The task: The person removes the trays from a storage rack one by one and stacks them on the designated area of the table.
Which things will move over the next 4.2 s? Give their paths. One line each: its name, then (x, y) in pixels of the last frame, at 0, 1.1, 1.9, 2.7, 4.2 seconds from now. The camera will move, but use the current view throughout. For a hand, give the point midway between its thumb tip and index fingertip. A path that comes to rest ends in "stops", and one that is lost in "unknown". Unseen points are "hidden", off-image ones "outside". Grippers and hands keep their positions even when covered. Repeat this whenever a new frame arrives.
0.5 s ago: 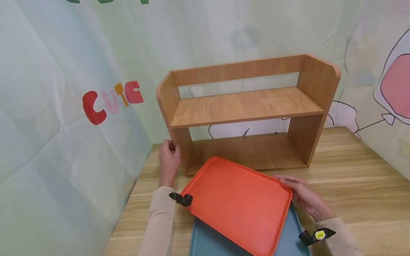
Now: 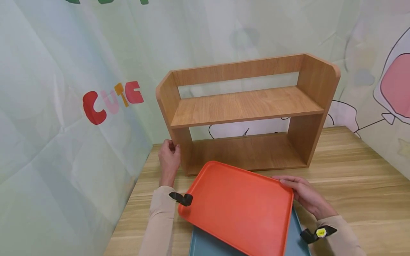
orange-red plastic tray: (240, 205) (242, 212) (244, 215) (246, 219) (249, 222)

